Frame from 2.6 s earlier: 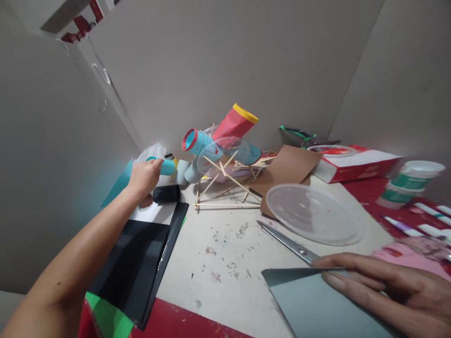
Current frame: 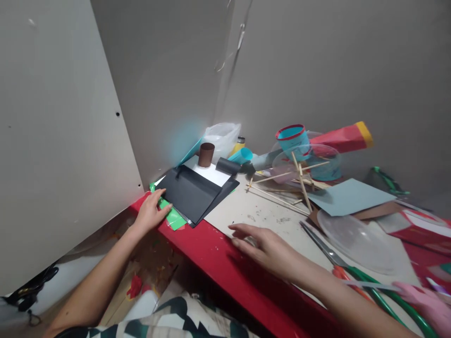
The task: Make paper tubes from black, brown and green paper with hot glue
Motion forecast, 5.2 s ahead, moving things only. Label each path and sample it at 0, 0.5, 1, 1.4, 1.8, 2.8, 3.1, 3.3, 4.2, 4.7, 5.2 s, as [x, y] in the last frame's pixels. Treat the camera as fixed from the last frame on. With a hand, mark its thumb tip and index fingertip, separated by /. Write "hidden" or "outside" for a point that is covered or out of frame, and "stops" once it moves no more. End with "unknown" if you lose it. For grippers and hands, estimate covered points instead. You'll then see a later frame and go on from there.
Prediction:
stack of black and white paper sheets: [196, 190] [196, 190] [196, 190] [193, 181] [201, 175] [197, 179] [196, 182] [196, 182] [196, 181] [198, 180] [199, 179]
green paper pack in clear wrapper: [173, 217] [173, 217] [173, 217] [173, 217] [173, 217] [183, 209] [182, 209] [181, 208] [183, 205] [192, 208] [192, 208]
left hand: [171, 205]/[167, 191] [177, 231]/[176, 208] [182, 226]/[175, 227] [185, 207]/[189, 195] [191, 192]/[188, 194] [186, 199]/[187, 194] [176, 203]/[176, 204] [177, 211]/[176, 212] [186, 217]/[184, 217] [190, 199]/[191, 190] [195, 196]/[196, 188]
right hand: [235, 238]/[227, 229] [203, 220]/[196, 202] [197, 222]/[189, 213] [199, 204]/[195, 205] [206, 209]/[204, 207] [197, 207]/[193, 209] [197, 208]/[191, 211] [196, 208]/[192, 212] [199, 209]/[199, 211] [219, 197]/[224, 198] [225, 190]/[231, 188]

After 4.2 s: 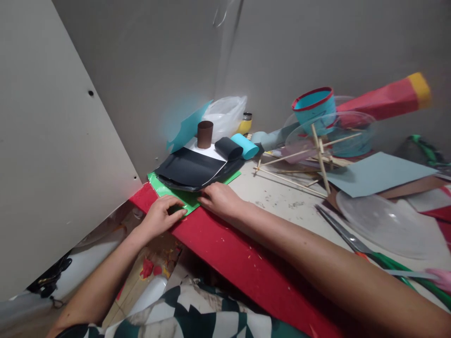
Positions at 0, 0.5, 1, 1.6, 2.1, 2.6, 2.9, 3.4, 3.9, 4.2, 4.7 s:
green paper pack in clear wrapper: [182, 197] [192, 200] stops
left hand: [186, 210]/[184, 209] [190, 188]/[190, 179] [196, 185]/[196, 176] stops
right hand: [201, 199]/[201, 200] [223, 184]/[227, 185] [229, 175]/[235, 173] [231, 174]/[236, 170] [233, 170]/[237, 167] unknown

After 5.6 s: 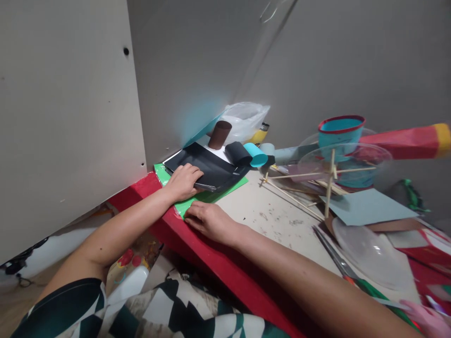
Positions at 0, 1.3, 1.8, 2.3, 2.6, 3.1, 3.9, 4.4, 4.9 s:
green paper pack in clear wrapper: [194, 199] [198, 202] [199, 205] [186, 193] [185, 187] stops
left hand: [203, 187]/[204, 176] [204, 189]/[203, 175] [196, 193]/[203, 177] [207, 219]/[207, 223] [204, 216]/[203, 223] [207, 217]/[206, 223] [206, 220]/[207, 221] [208, 221]/[210, 216] [206, 219]/[209, 221]
right hand: [187, 220]/[187, 223] [208, 224]/[210, 230] [212, 221]/[215, 227] [212, 220]/[215, 223] [217, 218]/[220, 231] [210, 212]/[214, 222] [213, 220]/[215, 221] [213, 218]/[217, 225] [215, 215]/[215, 221]

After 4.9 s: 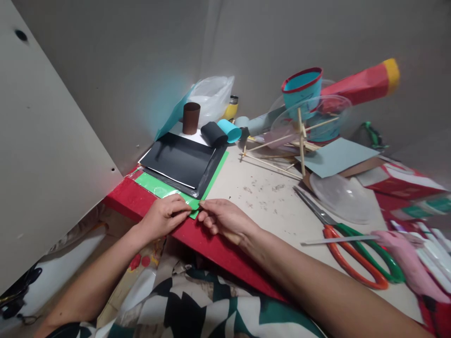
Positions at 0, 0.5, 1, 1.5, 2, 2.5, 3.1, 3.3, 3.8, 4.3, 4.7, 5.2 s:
green paper sheet: [192, 203] [192, 202] [192, 202] [193, 202] [194, 203] [195, 199] [197, 202] [198, 201] [204, 202] stops
left hand: [189, 213]/[194, 213] [188, 213]/[193, 214] [190, 214]/[193, 215] [191, 211]/[193, 213] [192, 214]/[195, 208] [190, 207]/[195, 204] [192, 212]/[193, 196] [194, 213]/[192, 194] [201, 217]/[202, 203] [207, 205]/[208, 210] [205, 202]/[204, 206] [205, 203]/[204, 205]
right hand: [199, 205]/[199, 212] [201, 207]/[200, 211] [199, 207]/[199, 210] [196, 207]/[201, 212] [198, 206]/[202, 211] [197, 197]/[195, 207] [200, 201]/[205, 212] [203, 197]/[210, 211] [209, 200]/[216, 212] [212, 200]/[211, 208] [209, 202]/[209, 208] [208, 202]/[210, 209]

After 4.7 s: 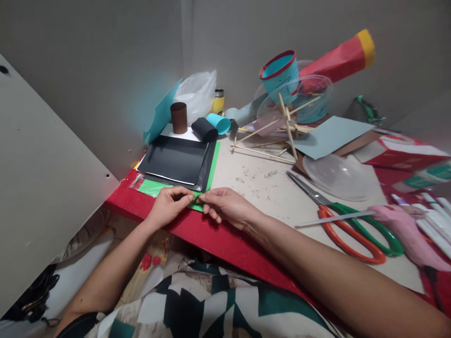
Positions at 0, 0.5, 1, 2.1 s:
left hand: [194, 197]/[195, 201] [194, 198]/[194, 200] [187, 188]/[186, 192] [173, 193]/[172, 177]
right hand: [199, 196]/[199, 203] [199, 197]/[200, 203] [213, 183]/[211, 185] [210, 179]/[209, 180]

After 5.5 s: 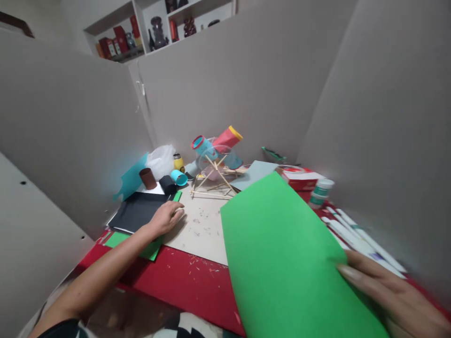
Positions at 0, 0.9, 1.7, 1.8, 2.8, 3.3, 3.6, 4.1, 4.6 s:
green paper sheet: hidden [222, 245] [226, 236] [227, 237] [227, 243] [227, 244] [224, 237] [214, 227] [217, 226]
left hand: [185, 211]/[187, 211] [195, 218]/[185, 187] [194, 218]/[197, 217] [196, 219]/[198, 218] [201, 223]/[204, 219] [201, 221]/[204, 218] [199, 215]/[200, 213] [193, 208]/[192, 205] [192, 209]/[191, 202]

